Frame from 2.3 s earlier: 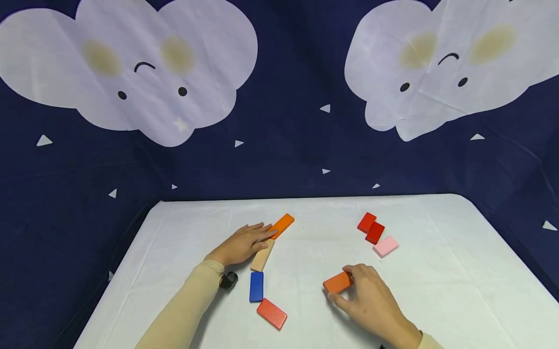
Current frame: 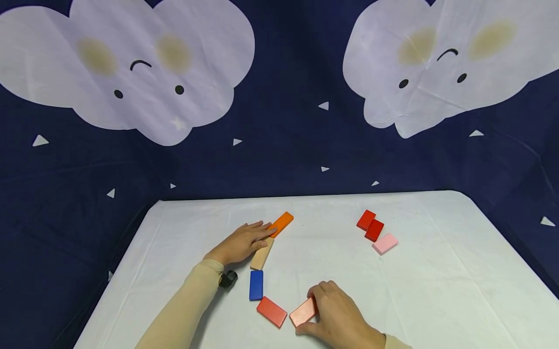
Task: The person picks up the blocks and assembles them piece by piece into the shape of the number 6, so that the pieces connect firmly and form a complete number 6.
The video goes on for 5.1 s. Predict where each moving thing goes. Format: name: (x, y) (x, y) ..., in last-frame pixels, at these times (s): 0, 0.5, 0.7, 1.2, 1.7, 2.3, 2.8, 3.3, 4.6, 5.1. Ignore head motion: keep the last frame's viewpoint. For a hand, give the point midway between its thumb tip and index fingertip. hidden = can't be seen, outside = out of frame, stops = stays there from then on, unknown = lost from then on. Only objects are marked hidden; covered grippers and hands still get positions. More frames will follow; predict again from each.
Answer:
right hand: (302, 319) (301, 319) (302, 319) (312, 302) (332, 276) (358, 256) (371, 246) (378, 242) (386, 243) (386, 244)

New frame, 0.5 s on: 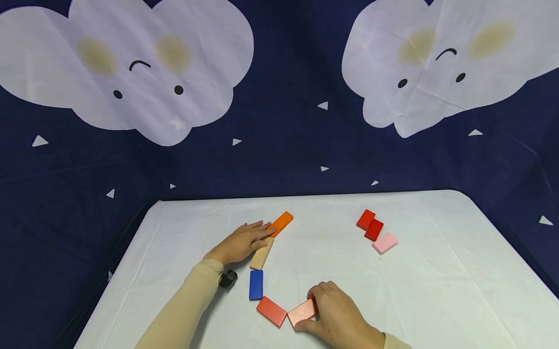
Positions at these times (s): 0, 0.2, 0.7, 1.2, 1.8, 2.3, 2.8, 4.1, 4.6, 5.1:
right hand: (301, 318) (302, 319) (312, 302) (332, 275) (358, 256) (371, 246) (378, 242) (386, 242) stops

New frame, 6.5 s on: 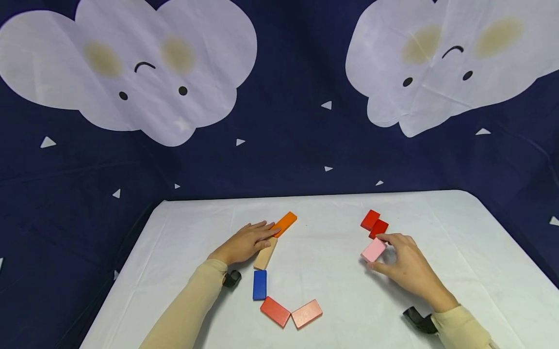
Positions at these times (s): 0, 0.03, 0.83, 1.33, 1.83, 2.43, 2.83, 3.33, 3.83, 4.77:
pink block: (374, 250) (373, 251) (358, 260) (346, 264) (336, 270) (329, 278) (326, 282) (324, 285) stops
right hand: (376, 252) (375, 252) (358, 262) (346, 267) (337, 272) (329, 279) (326, 283) (323, 288) stops

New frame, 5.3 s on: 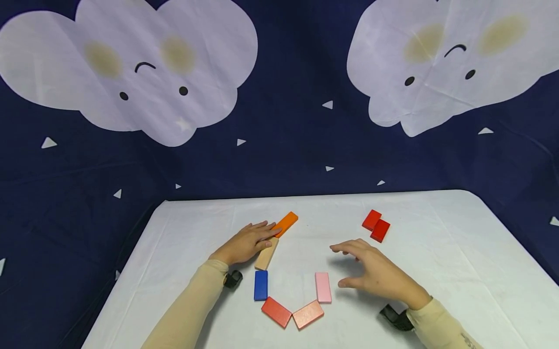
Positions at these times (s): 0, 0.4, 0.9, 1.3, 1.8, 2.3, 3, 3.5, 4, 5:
dark red block: (380, 231) (380, 231) (380, 231) (380, 231) (380, 231) (380, 231) (381, 229) (381, 229) (382, 228) (361, 228)
right hand: (335, 267) (345, 258) (361, 243) (373, 233) (378, 226) (380, 224) (380, 228) (379, 230) (380, 228) (361, 227)

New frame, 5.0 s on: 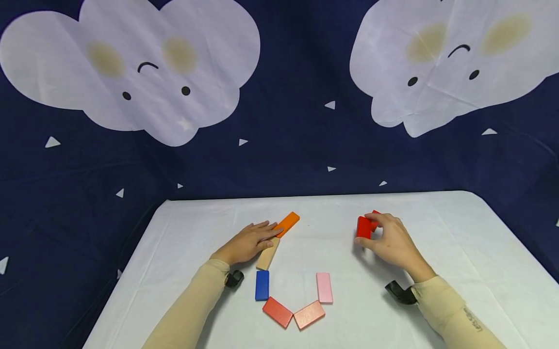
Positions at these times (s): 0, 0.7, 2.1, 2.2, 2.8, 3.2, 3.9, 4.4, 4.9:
dark red block: (363, 229) (345, 237) (319, 256) (319, 257) (317, 259) stops
right hand: (363, 228) (342, 237) (316, 255) stops

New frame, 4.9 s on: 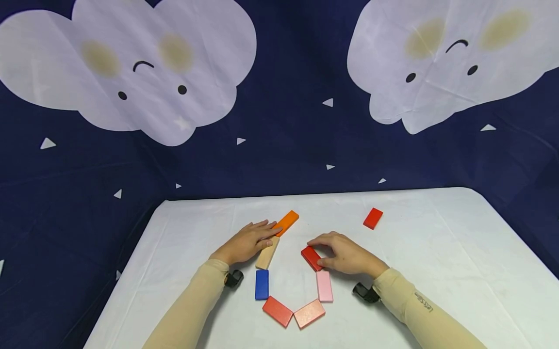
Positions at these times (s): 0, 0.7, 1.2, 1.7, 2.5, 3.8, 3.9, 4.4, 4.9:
right hand: (314, 254) (319, 247) (340, 231) (358, 220) (374, 211) (372, 219) stops

